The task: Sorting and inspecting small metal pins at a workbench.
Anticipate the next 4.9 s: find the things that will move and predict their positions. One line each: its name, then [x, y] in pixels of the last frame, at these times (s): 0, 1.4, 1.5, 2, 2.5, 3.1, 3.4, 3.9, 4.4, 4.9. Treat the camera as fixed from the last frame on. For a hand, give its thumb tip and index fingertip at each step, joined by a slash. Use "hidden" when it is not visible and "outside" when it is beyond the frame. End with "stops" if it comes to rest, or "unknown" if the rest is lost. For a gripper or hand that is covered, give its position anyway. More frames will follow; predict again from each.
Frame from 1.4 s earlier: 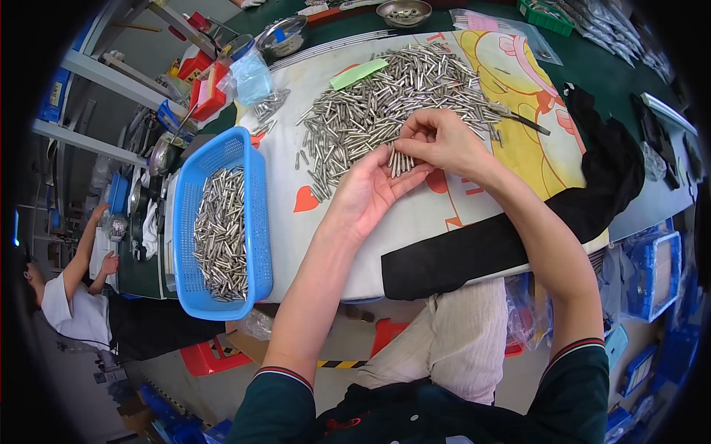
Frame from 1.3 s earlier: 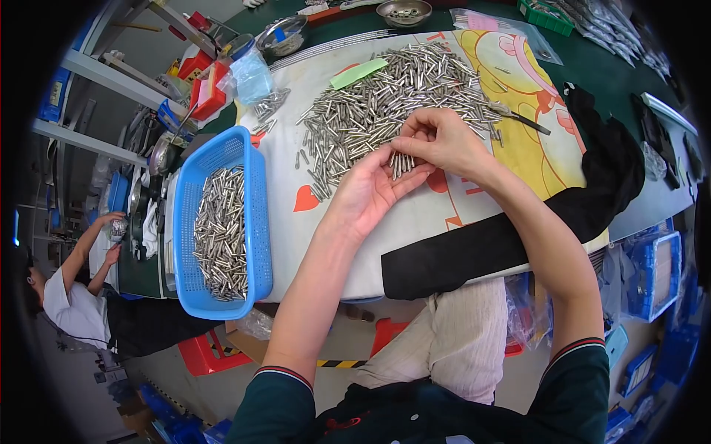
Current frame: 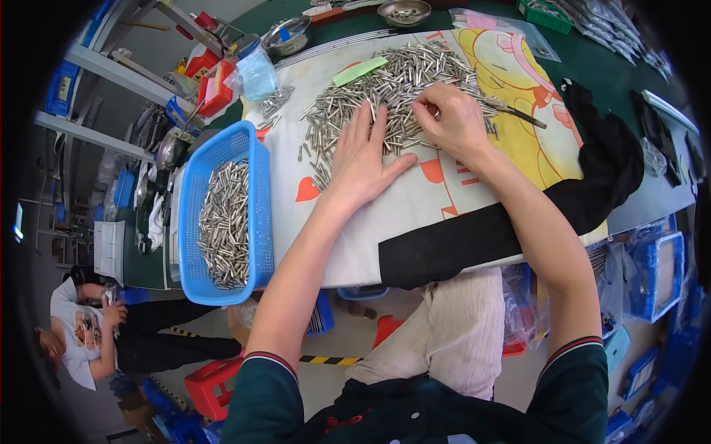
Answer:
left hand: [411, 160]/[375, 108] [380, 154]/[384, 144] [381, 152]/[383, 140] [377, 166]/[377, 160] [373, 164]/[374, 156] [366, 154]/[363, 151] [362, 152]/[362, 145] [327, 158]/[326, 154] [326, 166]/[326, 160] [349, 166]/[348, 161]
right hand: [415, 106]/[419, 105] [398, 171]/[398, 153] [403, 171]/[403, 153] [395, 172]/[396, 167] [403, 125]/[401, 115] [402, 154]/[401, 150] [401, 154]/[401, 151] [394, 139]/[394, 137] [384, 179]/[387, 176] [385, 183]/[387, 179]

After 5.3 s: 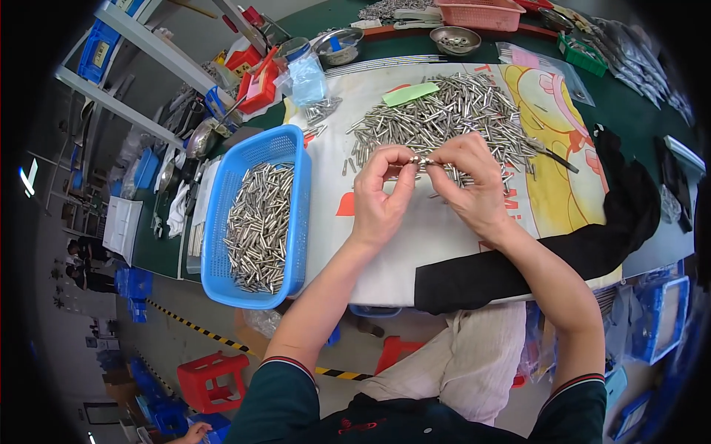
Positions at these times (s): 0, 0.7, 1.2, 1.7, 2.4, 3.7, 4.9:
bunch of small metal pins: [421, 162] [424, 167] [425, 167] [429, 171] [429, 190] [417, 182] hidden
left hand: [409, 167]/[407, 162] [410, 169]/[412, 163] [413, 169]/[413, 160] [417, 169]/[428, 163] [417, 176]/[437, 178] [407, 167]/[422, 173] [234, 212]/[221, 201]
right hand: [430, 171]/[430, 163] [426, 176]/[421, 163] [428, 175]/[422, 162] [430, 171]/[435, 172] [428, 179]/[439, 177] [444, 140]/[443, 156] [432, 197]/[436, 192]

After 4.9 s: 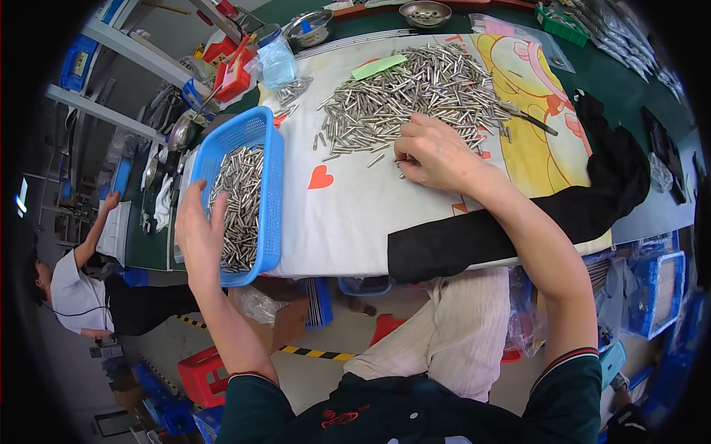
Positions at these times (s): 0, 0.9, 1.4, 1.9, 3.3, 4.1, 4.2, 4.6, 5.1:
left hand: [213, 191]/[201, 183] [375, 162]/[382, 155] [366, 180]/[367, 175] [356, 181]/[359, 173] [392, 181]/[393, 176] [381, 197]/[389, 188] stops
right hand: [405, 164]/[409, 159] [409, 147]/[406, 143] [412, 154]/[404, 149] [413, 154]/[411, 150] [420, 152]/[424, 148] [427, 132]/[431, 129] [429, 144]/[434, 141] [419, 164]/[430, 161] [413, 170]/[415, 166]

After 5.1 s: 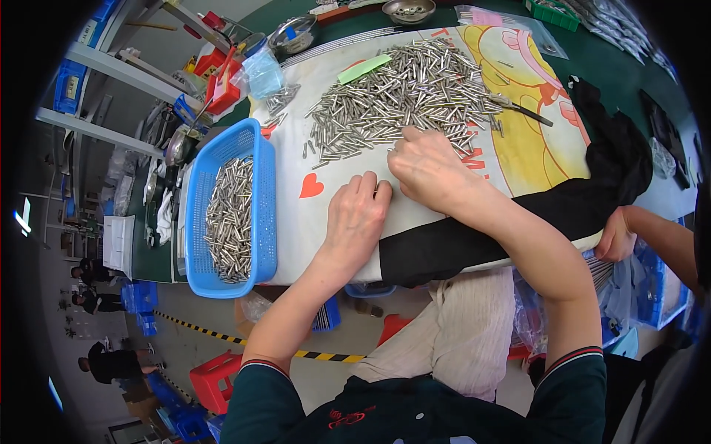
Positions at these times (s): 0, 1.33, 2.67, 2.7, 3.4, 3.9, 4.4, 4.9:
left hand: [372, 200]/[378, 191] [386, 124]/[390, 116] [387, 125]/[391, 119] [386, 125]/[391, 119] [388, 128]/[392, 122] [387, 129]/[393, 124] [387, 129]/[394, 124] [374, 130]/[375, 118]
right hand: [401, 172]/[403, 168] [394, 121]/[399, 115] [393, 123]/[397, 118] [392, 124]/[397, 118] [394, 125]/[397, 121] [394, 126]/[398, 122] [394, 125]/[398, 123] [386, 127]/[388, 117]

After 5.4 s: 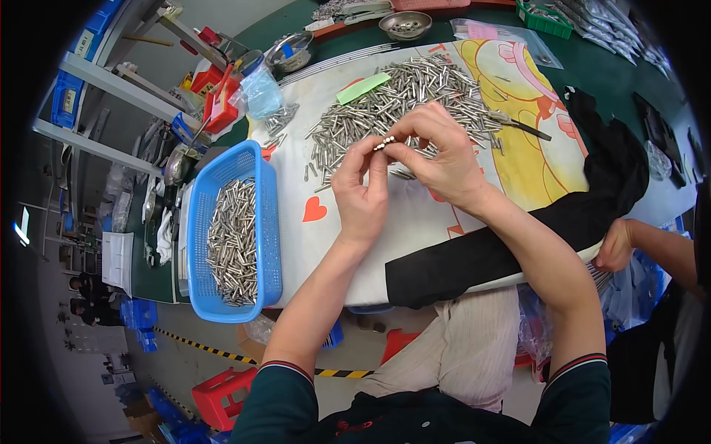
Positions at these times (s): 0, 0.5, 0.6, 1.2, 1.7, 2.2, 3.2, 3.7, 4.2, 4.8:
bunch of small metal pins: [384, 143] [403, 162] [404, 164] [404, 172] [403, 171] [390, 174] [364, 176] [370, 167] [359, 175] [226, 206]
left hand: [377, 153]/[378, 138] [391, 154]/[403, 153] [392, 156]/[404, 156] [390, 162]/[406, 164] unknown
right hand: [390, 149]/[392, 139] [399, 147]/[405, 146] [400, 149]/[407, 150] [400, 151]/[415, 158] [400, 150]/[413, 159] [380, 139]/[401, 146] [376, 142]/[400, 150] unknown

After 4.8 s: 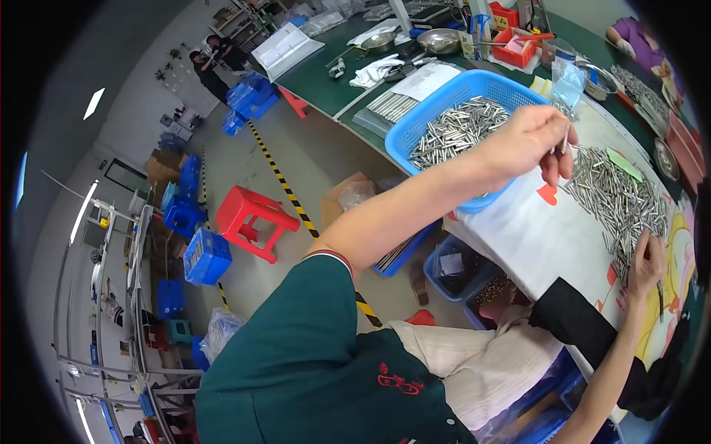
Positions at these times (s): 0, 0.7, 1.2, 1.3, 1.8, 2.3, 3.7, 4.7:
left hand: [561, 122]/[569, 144] [506, 118]/[503, 123] [497, 114]/[491, 121] [497, 117]/[486, 114] [592, 237]/[599, 233] [588, 245]/[593, 243] [584, 234]/[587, 232] [598, 239]/[601, 236]
right hand: [644, 229]/[642, 246] [644, 230]/[642, 249] [639, 232]/[639, 252] [640, 232]/[639, 251] [634, 240]/[637, 252] [626, 262]/[628, 269] [610, 300]/[612, 301] [628, 291]/[627, 289]

